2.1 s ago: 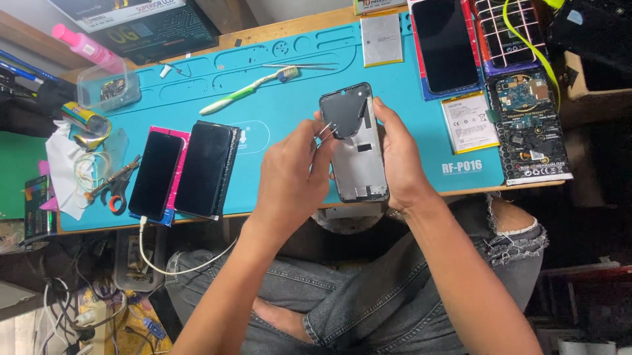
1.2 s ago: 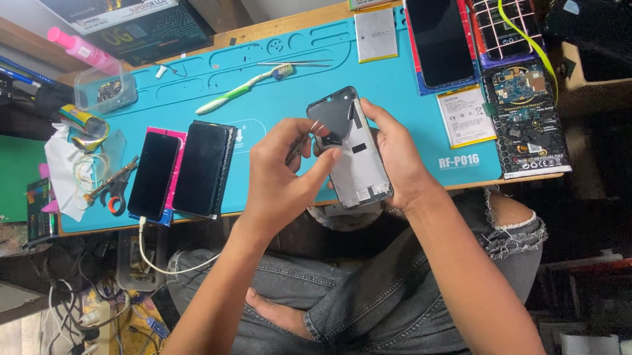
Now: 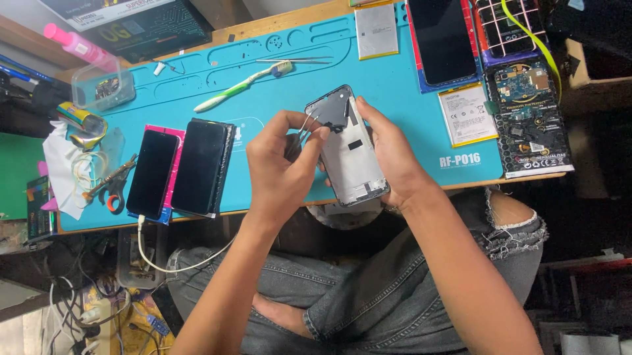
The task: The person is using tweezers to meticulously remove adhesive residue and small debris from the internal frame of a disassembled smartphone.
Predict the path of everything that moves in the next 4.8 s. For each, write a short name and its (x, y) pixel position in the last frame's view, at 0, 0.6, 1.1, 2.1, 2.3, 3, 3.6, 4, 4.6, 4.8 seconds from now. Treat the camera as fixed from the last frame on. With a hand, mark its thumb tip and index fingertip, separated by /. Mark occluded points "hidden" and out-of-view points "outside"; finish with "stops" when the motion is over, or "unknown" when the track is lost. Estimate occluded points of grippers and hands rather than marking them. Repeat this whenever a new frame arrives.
curved metal tweezers: (298, 139) (299, 139) (282, 134) (263, 118) (259, 117) (304, 156) (300, 147) (305, 140) (299, 144) (299, 143)
black adhesive film: (331, 111) (329, 112) (328, 108) (315, 112) (313, 112) (334, 114) (339, 98) stops
left hand: (320, 132)/(319, 131) (326, 129)/(318, 127) (312, 114)/(303, 120) (295, 108)/(293, 113) (292, 108)/(290, 113) (326, 137)/(319, 125) (312, 131)/(311, 128) (315, 129)/(319, 119) (318, 133)/(326, 121) (317, 134)/(324, 124)
right hand: (353, 101)/(322, 128) (350, 103)/(319, 129) (343, 96)/(310, 133) (336, 105)/(308, 139) (333, 105)/(305, 137) (363, 89)/(326, 102) (367, 78)/(336, 102) (366, 79)/(335, 98) (366, 84)/(330, 104) (363, 84)/(326, 106)

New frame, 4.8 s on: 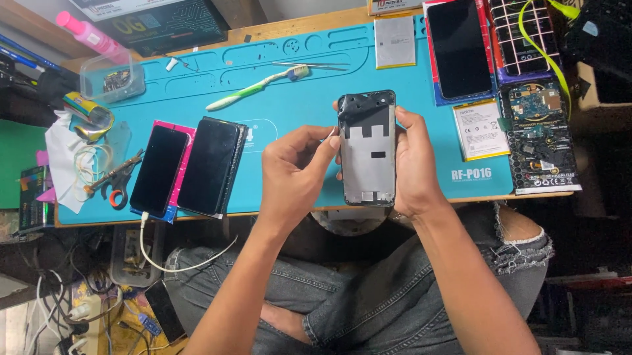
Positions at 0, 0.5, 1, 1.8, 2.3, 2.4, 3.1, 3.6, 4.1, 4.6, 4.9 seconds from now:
disassembled smartphone frame: (368, 149) (368, 153) (365, 153) (365, 154) (362, 154) (361, 154) (364, 158) (364, 141) (374, 138) (374, 140) (380, 140)
curved metal tweezers: (317, 149) (314, 153) (313, 153) (320, 147) (299, 142) (302, 141) (322, 128) (300, 137) (328, 120) (332, 124) (337, 121)
black adhesive film: (359, 106) (357, 110) (354, 111) (358, 111) (353, 111) (350, 113) (348, 118) (369, 103) (371, 118) (368, 122) (377, 126)
left hand: (336, 141)/(344, 132) (333, 144)/(341, 140) (328, 146)/(330, 133) (338, 141)/(346, 130) (325, 136)/(324, 132) (323, 138)/(324, 128) (322, 134)/(320, 125) (319, 128)/(322, 125) (359, 109)/(356, 122) (359, 111)/(358, 120) (364, 117)/(366, 125)
right hand: (389, 95)/(348, 114) (388, 99)/(346, 121) (382, 101)/(345, 123) (390, 102)/(355, 110) (382, 104)/(342, 124) (380, 107)/(343, 128) (368, 113)/(340, 131) (403, 108)/(345, 106) (413, 128)/(351, 87) (406, 136)/(356, 95) (417, 122)/(357, 92)

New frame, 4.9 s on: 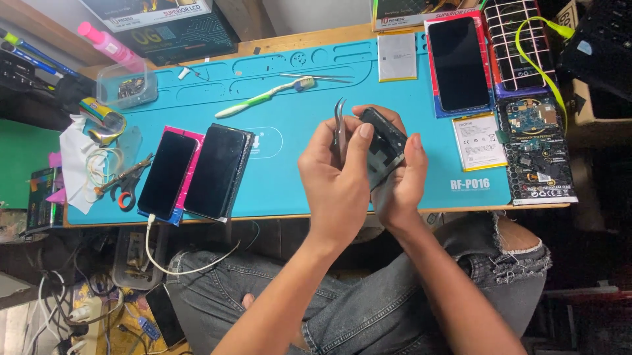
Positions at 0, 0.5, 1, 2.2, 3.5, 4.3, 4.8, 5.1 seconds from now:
disassembled smartphone frame: (380, 149) (377, 148) (380, 151) (384, 149) (412, 137) (381, 159) (385, 151) (391, 147)
curved metal tweezers: (340, 130) (339, 134) (337, 133) (339, 138) (313, 224) (303, 254) (325, 223) (321, 224)
black adhesive film: (378, 135) (369, 132) (374, 130) (377, 138) (366, 199) (328, 237) (332, 229) (334, 224)
left hand: (366, 127)/(367, 134) (355, 126)/(360, 131) (360, 125)/(365, 133) (367, 133)/(374, 140) (358, 220)/(347, 197) (325, 249)/(327, 242) (344, 222)/(340, 212) (344, 217)/(335, 226)
right hand: (416, 133)/(360, 103) (408, 143)/(357, 110) (417, 133)/(364, 104) (409, 141)/(367, 105) (483, 94)/(403, 81) (432, 113)/(366, 110) (437, 108)/(368, 103) (448, 104)/(373, 97)

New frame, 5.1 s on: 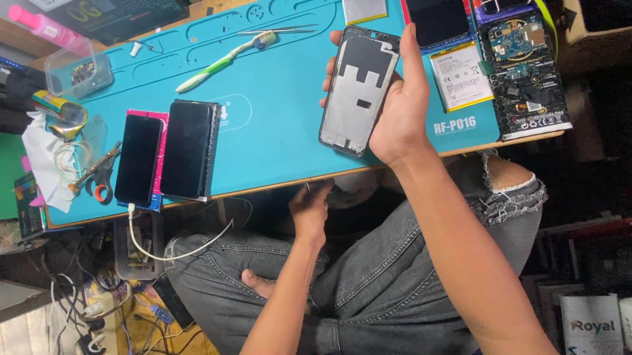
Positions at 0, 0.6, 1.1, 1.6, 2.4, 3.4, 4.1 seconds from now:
disassembled smartphone frame: (358, 92) (361, 97) (372, 95) (386, 92) (349, 131) (344, 126) (343, 125)
curved metal tweezers: (308, 191) (312, 190) (307, 189) (307, 190) (304, 123) (315, 99) (283, 77)
left hand: (332, 181)/(324, 192) (333, 189)/(324, 177) (329, 185)/(325, 183) (320, 186)/(323, 193) (314, 114)/(316, 117) (327, 88)/(321, 66) (292, 69)/(298, 68)
right hand: (412, 29)/(332, 38) (416, 35)/(337, 42) (432, 34)/(352, 37) (455, 34)/(374, 31) (351, 61)/(310, 89) (323, 69)/(326, 62) (342, 64)/(313, 74)

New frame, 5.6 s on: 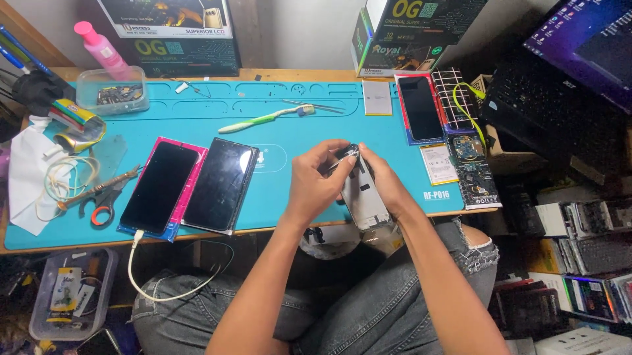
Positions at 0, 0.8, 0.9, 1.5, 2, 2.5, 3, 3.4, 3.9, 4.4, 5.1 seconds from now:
left hand: (349, 161)/(349, 145) (350, 160)/(349, 146) (351, 159)/(349, 147) (351, 161)/(351, 149) (351, 166)/(351, 148) (350, 166)/(350, 152) (351, 165)/(350, 153) (351, 165)/(351, 156) (343, 162)/(342, 153) stops
right hand: (349, 146)/(344, 146) (358, 156)/(345, 159) (357, 154)/(341, 162) (352, 151)/(337, 160) (353, 152)/(338, 168) (358, 152)/(342, 166) (359, 151)/(345, 164) (360, 149)/(346, 162) (353, 146)/(336, 160) (355, 142)/(338, 153) (353, 147)/(356, 148)

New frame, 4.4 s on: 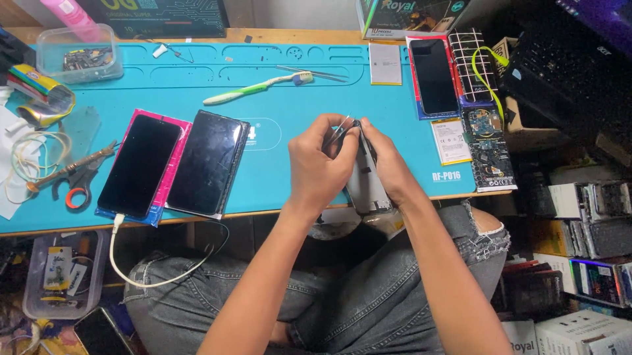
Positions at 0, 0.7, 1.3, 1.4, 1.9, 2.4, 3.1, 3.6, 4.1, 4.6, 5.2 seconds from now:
curved metal tweezers: (335, 136) (344, 127) (336, 131) (336, 130) (323, 132) (311, 134) (304, 202) (303, 222) (305, 218) (320, 160) (331, 130)
left hand: (352, 132)/(352, 131) (347, 133)/(348, 134) (351, 129)/(352, 133) (347, 129)/(350, 136) (336, 133)/(339, 141) (330, 137)/(334, 143) (325, 202)/(329, 206) (316, 225)/(313, 227) (318, 219)/(316, 220) (340, 159)/(342, 158) (350, 129)/(353, 128)
right hand: (361, 116)/(341, 128) (358, 122)/(361, 123) (346, 111)/(344, 115) (360, 119)/(363, 126) (377, 126)/(351, 133) (371, 118)/(335, 120) (372, 119)/(333, 123) (378, 120)/(340, 124) (381, 119)/(342, 123) (376, 122)/(337, 128) (365, 118)/(340, 115)

